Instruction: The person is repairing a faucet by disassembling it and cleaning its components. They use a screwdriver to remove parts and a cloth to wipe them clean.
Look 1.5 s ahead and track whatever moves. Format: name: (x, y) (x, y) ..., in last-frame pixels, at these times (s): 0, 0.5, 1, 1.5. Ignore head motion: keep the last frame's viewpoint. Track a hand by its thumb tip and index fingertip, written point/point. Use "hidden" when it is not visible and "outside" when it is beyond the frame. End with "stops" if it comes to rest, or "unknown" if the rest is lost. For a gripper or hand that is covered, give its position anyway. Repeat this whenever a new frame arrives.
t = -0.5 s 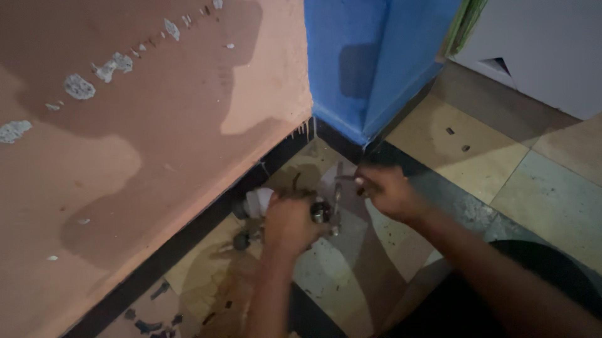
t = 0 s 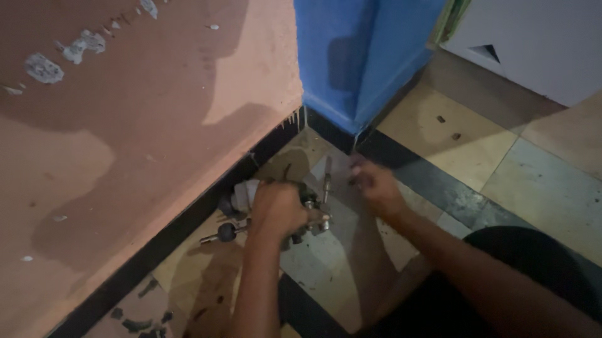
metal faucet assembly: (313, 211) (309, 212) (303, 214) (327, 223)
small flat-bladed screwdriver: (357, 167) (355, 162) (341, 163) (345, 162)
left hand: (323, 221)/(299, 207) (324, 217)/(296, 208) (321, 221)/(291, 214) (324, 226)/(323, 192)
right hand: (359, 181)/(353, 186) (360, 176)/(356, 179) (350, 164)/(349, 169) (348, 171)/(342, 186)

